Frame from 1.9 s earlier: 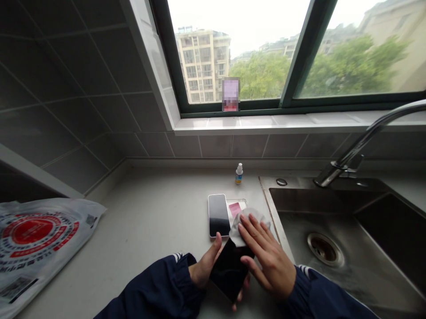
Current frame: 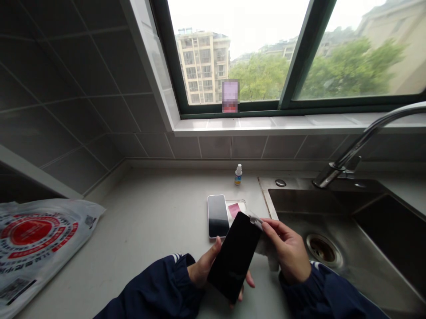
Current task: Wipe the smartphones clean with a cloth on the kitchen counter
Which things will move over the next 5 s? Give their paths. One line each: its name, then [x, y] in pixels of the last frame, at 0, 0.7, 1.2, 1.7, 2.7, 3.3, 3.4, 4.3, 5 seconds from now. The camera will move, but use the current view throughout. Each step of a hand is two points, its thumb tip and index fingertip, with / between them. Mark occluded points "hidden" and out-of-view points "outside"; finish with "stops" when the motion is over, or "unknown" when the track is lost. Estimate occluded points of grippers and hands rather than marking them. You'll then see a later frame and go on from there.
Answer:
black smartphone: [235, 256] [230, 238] [240, 224] [245, 215] [239, 214] stops
light gray cleaning cloth: [266, 241] [251, 252] [262, 262] [267, 252] [261, 240] [264, 248] [264, 247] [262, 240] [229, 243]
left hand: [221, 234]/[256, 262] [221, 230]/[235, 234] [226, 234]/[241, 243] [230, 243]/[240, 249] [200, 217]/[203, 213] [205, 219]/[207, 217] [205, 218]/[207, 216] [209, 206]/[206, 194] [214, 210]/[210, 193]
right hand: [264, 224]/[260, 220] [242, 254]/[236, 253] [248, 235]/[242, 238] [255, 227]/[255, 232] [250, 229]/[249, 223] [252, 231]/[252, 222] unknown

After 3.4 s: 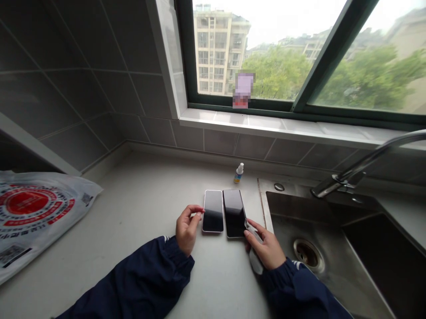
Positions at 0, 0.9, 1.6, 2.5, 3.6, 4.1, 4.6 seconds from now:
pale lavender smartphone: [213, 211] [213, 212] [214, 216] [213, 216] [205, 227] [205, 234] [202, 238]
light gray cleaning cloth: [254, 247] [254, 241] [221, 239] [217, 242] [247, 239] [217, 215] [214, 215]
left hand: [201, 213]/[203, 210] [206, 201]/[205, 189] [210, 205]/[208, 188] [212, 206]/[206, 190] [199, 203]/[214, 198] [198, 202]/[223, 205] [199, 202]/[226, 209]

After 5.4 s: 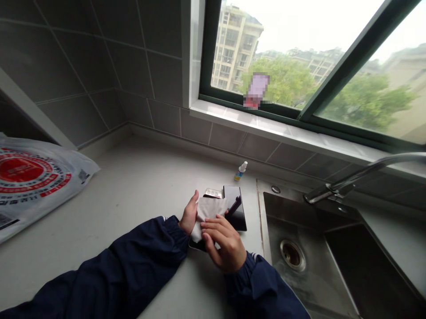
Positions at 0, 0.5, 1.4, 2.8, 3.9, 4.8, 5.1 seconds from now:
pale lavender smartphone: [205, 228] [205, 228] [205, 225] [206, 210] [206, 203] [209, 217] [210, 219]
light gray cleaning cloth: [210, 215] [213, 212] [215, 211] [211, 218] [209, 249] [216, 213] [216, 215]
left hand: [200, 191]/[224, 200] [203, 192]/[224, 197] [201, 191]/[223, 197] [197, 190]/[213, 190] [195, 190]/[218, 197] [205, 198]/[225, 204] [206, 201]/[226, 206]
right hand: [207, 236]/[201, 232] [210, 227]/[210, 209] [213, 226]/[211, 209] [211, 235]/[201, 226] [217, 218]/[212, 236] [203, 234]/[213, 206] [201, 236]/[209, 208]

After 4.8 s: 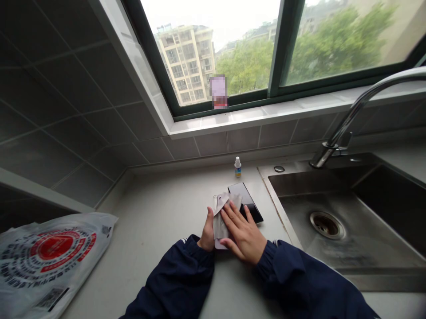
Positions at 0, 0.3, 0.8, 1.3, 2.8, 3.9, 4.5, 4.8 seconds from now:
pale lavender smartphone: [222, 222] [224, 223] [226, 228] [226, 228] [226, 228] [228, 234] [225, 233] [224, 232]
right hand: [222, 240]/[221, 211] [221, 242]/[218, 213] [224, 234]/[222, 208] [226, 231]/[222, 208] [225, 231]/[221, 209] [227, 229]/[224, 205] [226, 232]/[219, 211] [228, 226]/[224, 205]

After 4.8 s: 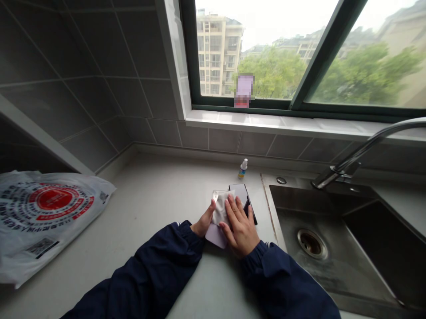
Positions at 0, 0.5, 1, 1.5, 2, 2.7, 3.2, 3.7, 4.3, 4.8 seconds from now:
pale lavender smartphone: [219, 226] [218, 220] [220, 216] [220, 214] [221, 214] [219, 223] [221, 229] [221, 227] [222, 227] [219, 224]
light gray cleaning cloth: [226, 209] [222, 211] [222, 216] [221, 216] [218, 218] [222, 215] [227, 211] [226, 211] [227, 209] [225, 212]
right hand: [224, 222]/[225, 201] [220, 227]/[219, 207] [221, 229]/[216, 212] [221, 230]/[215, 213] [222, 229]/[215, 213] [224, 229]/[220, 210] [228, 224]/[228, 203] [225, 226]/[224, 205] [225, 224]/[228, 202] [222, 227]/[223, 205]

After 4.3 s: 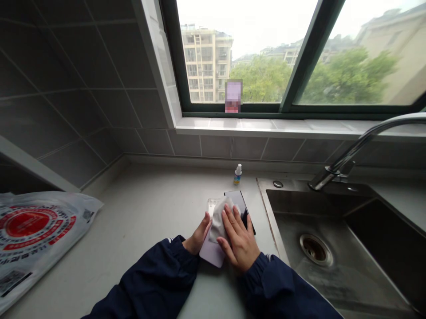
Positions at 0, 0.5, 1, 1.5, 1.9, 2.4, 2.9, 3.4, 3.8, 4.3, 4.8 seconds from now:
pale lavender smartphone: [216, 241] [214, 237] [213, 236] [214, 235] [213, 235] [213, 234] [214, 231] [215, 226] [216, 223] stops
light gray cleaning cloth: [222, 220] [220, 223] [220, 224] [220, 224] [220, 224] [219, 225] [219, 226] [215, 231] [210, 240] [212, 233] [218, 228]
left hand: [211, 211]/[231, 209] [206, 208]/[226, 207] [208, 207]/[227, 207] [209, 207]/[228, 208] [209, 207]/[228, 209] [209, 207]/[229, 209] [209, 207]/[229, 211] [208, 208]/[229, 216] [204, 207]/[229, 216] [198, 204]/[226, 215] [201, 206]/[228, 213]

